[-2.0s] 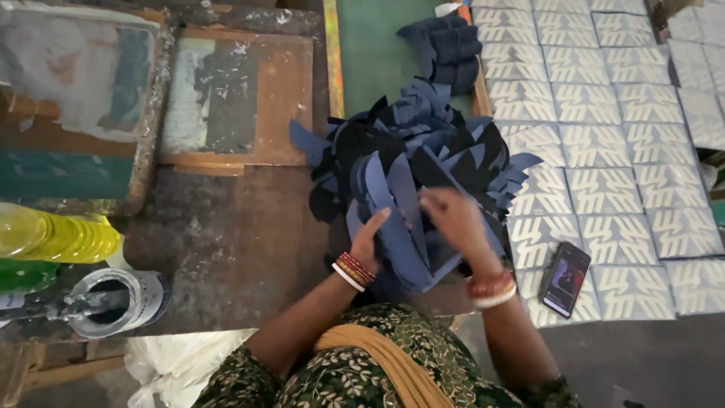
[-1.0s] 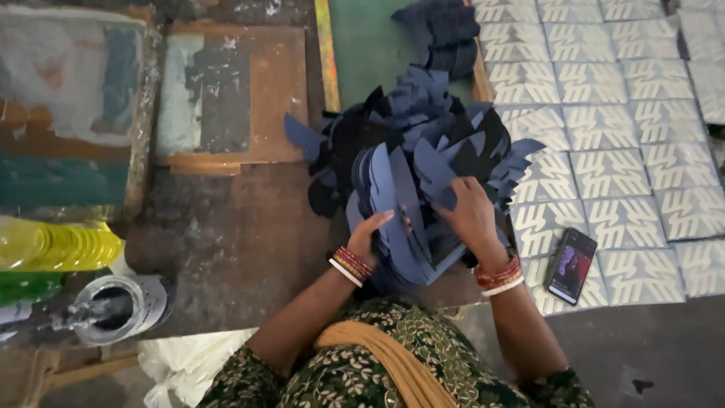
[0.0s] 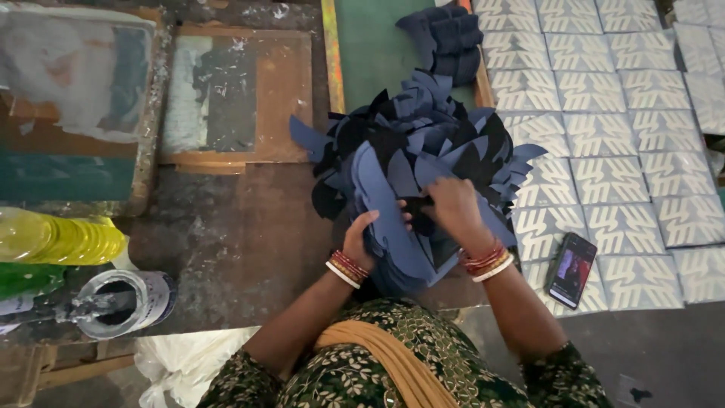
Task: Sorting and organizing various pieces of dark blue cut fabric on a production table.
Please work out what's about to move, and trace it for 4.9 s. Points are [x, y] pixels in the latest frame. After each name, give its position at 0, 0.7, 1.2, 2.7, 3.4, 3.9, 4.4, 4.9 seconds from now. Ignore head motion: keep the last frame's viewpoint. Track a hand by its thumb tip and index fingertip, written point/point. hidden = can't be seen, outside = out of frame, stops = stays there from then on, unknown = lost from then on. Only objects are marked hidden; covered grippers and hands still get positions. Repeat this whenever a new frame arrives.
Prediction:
stack of blue fabric cutouts: [385, 218] [396, 220] [395, 212] [401, 217] [392, 218] [392, 221] [393, 215] [378, 212]
curved blue fabric cutout: [444, 181] [452, 187] [401, 199] hidden hidden hidden hidden hidden
small bunch of blue fabric cutouts: hidden hidden hidden hidden [483, 232] [471, 214] [466, 213] [486, 188]
left hand: [376, 214]/[398, 202] [385, 211]/[406, 201] [405, 218]/[414, 205] [409, 218]/[418, 206] [379, 209]/[399, 206] [383, 207]/[407, 207] [379, 210]/[405, 203] [361, 205]/[384, 196]
right hand: [424, 207]/[429, 190] [461, 212]/[468, 195] [426, 215]/[426, 206] [485, 192]/[486, 191] [492, 224]/[483, 213] [488, 203]/[487, 193] [468, 243]/[476, 203] [499, 192]/[492, 169]

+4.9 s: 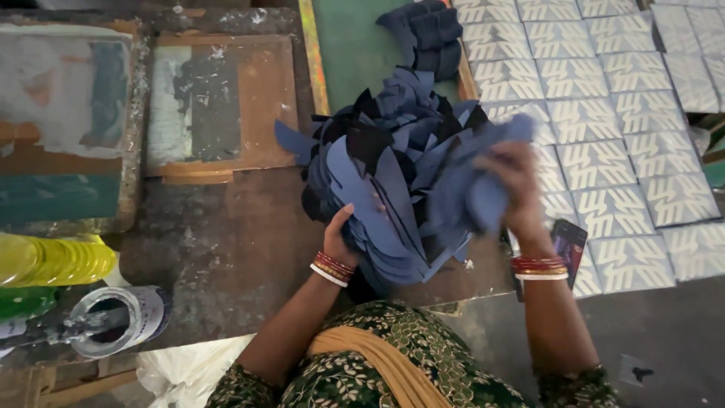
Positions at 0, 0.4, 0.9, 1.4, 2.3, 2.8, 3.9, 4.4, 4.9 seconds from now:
stack of blue fabric cutouts: [368, 213] [362, 214] [378, 216] [382, 218] [391, 221] [392, 223] [380, 224] [374, 217] [374, 220]
small bunch of blue fabric cutouts: [473, 184] [433, 198] hidden hidden hidden hidden hidden hidden hidden
curved blue fabric cutout: hidden hidden hidden hidden [478, 202] [516, 155] [388, 202] hidden hidden
left hand: [350, 208]/[373, 197] [340, 209]/[362, 197] [368, 211]/[387, 202] [378, 217]/[391, 204] [382, 219]/[404, 212] [384, 219]/[405, 215] [370, 217]/[384, 211] [376, 213]/[387, 207] [362, 217]/[379, 209]
right hand: [486, 187]/[478, 165] [434, 203]/[444, 186] [437, 221]/[439, 209] [424, 208]/[440, 199] [463, 204]/[455, 200] [503, 196]/[511, 181] [396, 239]/[381, 215] [391, 239]/[386, 226] [434, 197]/[449, 179]

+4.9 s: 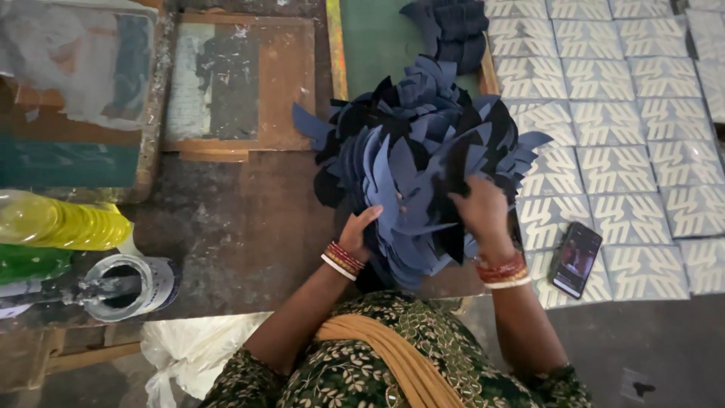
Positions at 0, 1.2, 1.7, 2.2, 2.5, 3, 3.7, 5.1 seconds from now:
stack of blue fabric cutouts: [389, 211] [370, 213] [390, 210] [398, 202] [394, 205] [380, 204] [386, 205] [355, 209]
curved blue fabric cutout: hidden hidden [447, 171] [406, 188] hidden hidden hidden hidden
left hand: [377, 207]/[393, 200] [355, 215]/[369, 199] [378, 211]/[391, 198] [401, 206]/[411, 194] [372, 197]/[398, 191] [357, 194]/[382, 188] [378, 202]/[400, 192] [322, 193]/[349, 186]
right hand: [450, 191]/[466, 174] [425, 210]/[421, 188] [437, 201]/[453, 186] [421, 211]/[426, 205] [445, 175]/[460, 157] [407, 199]/[403, 184] [461, 189]/[464, 184] [379, 211]/[361, 207]

